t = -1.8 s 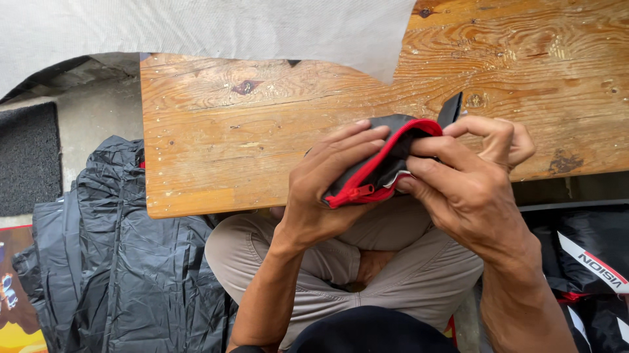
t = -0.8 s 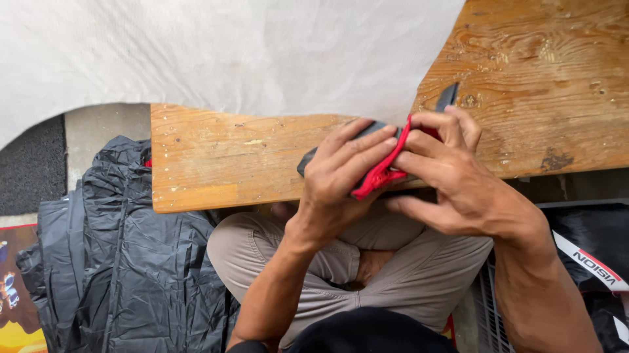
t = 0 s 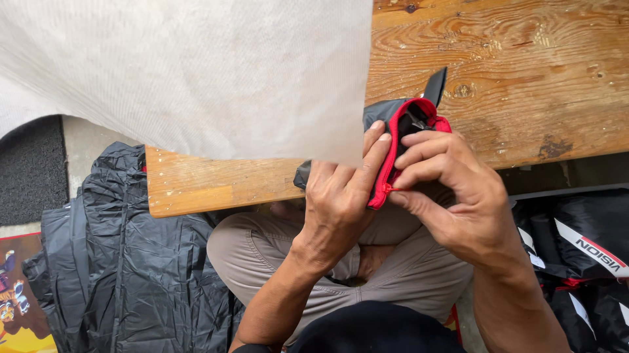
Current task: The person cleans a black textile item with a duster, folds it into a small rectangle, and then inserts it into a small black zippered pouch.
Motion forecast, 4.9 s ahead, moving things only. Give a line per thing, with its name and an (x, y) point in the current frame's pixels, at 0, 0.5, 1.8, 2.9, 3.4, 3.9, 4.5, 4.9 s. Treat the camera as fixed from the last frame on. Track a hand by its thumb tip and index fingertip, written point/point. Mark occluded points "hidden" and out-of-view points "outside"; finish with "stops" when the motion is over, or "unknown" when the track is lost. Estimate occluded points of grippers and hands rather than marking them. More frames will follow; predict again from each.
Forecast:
black pouch with red zipper: (378, 147) (373, 148) (366, 151) (374, 159) (382, 161) (381, 180) (358, 168) (366, 169)
left hand: (390, 177)/(386, 141) (410, 189)/(391, 137) (392, 218)/(386, 164) (380, 187)/(383, 156) (409, 228)/(399, 169) (404, 222)/(414, 200) (349, 201)/(297, 131) (362, 206)/(335, 150)
right hand: (391, 198)/(401, 190) (411, 179)/(419, 179) (413, 168)/(422, 166) (401, 187)/(413, 167) (431, 178)/(438, 178) (454, 131)/(458, 136) (386, 210)/(410, 156) (378, 204)/(406, 157)

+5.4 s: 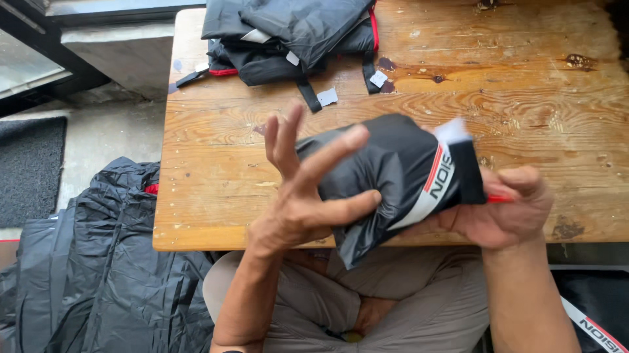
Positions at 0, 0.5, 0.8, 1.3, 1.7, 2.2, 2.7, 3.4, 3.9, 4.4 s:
black pouch with red zipper: (385, 181) (363, 160) (353, 168) (373, 161) (377, 171) (363, 166) (382, 161) (368, 180) (362, 179) (379, 199)
left hand: (373, 206)/(381, 208) (333, 180)/(295, 127) (336, 185)/(310, 144) (348, 160)/(338, 131) (295, 131)/(326, 136) (355, 166)/(343, 152) (355, 189)/(339, 169) (349, 207)/(338, 179) (344, 200)/(333, 179) (354, 231)/(339, 175)
right hand: (505, 189)/(486, 187) (390, 207)/(402, 159) (379, 202)/(393, 171) (416, 152)/(423, 130) (465, 144)/(437, 155) (378, 195)/(393, 162) (408, 222)/(395, 171) (390, 188)/(383, 170) (379, 227)/(388, 175) (404, 202)/(402, 176)

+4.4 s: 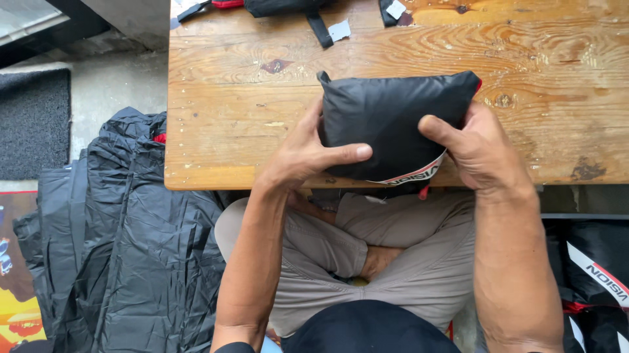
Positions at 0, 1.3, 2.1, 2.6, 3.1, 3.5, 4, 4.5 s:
black pouch with red zipper: (393, 126) (390, 107) (371, 106) (390, 127) (384, 65) (384, 72) (385, 111) (386, 128)
left hand: (366, 155)/(351, 105) (383, 71)/(360, 31) (390, 85)/(377, 37) (390, 139)/(382, 64) (390, 131)/(389, 134) (386, 35)/(382, 24) (383, 74)/(379, 66) (378, 78)/(375, 71)
right hand: (418, 130)/(417, 107) (397, 59)/(443, 55) (367, 59)/(390, 26) (407, 144)/(409, 48) (424, 129)/(413, 126) (393, 32)/(391, 17) (394, 73)/(395, 69) (391, 91)/(391, 84)

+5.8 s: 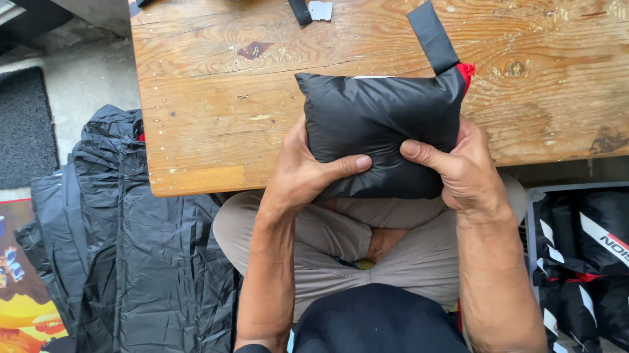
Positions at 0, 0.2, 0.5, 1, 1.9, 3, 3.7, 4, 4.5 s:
black pouch with red zipper: (381, 132) (383, 141) (385, 142) (395, 137) (400, 171) (508, 253) outside outside outside
left hand: (372, 169)/(345, 112) (376, 187)/(351, 107) (366, 121)/(352, 116) (386, 168)/(353, 113) (386, 188)/(364, 151) (486, 264)/(464, 206) (579, 239)/(595, 236) (596, 251)/(569, 201) (626, 243)/outside
right hand: (398, 147)/(412, 111) (425, 118)/(416, 105) (445, 98)/(438, 115) (410, 116)/(425, 106) (429, 176)/(437, 151) (529, 259)/(510, 255) (620, 332)/outside (614, 341)/(623, 304) (582, 281)/(615, 281)

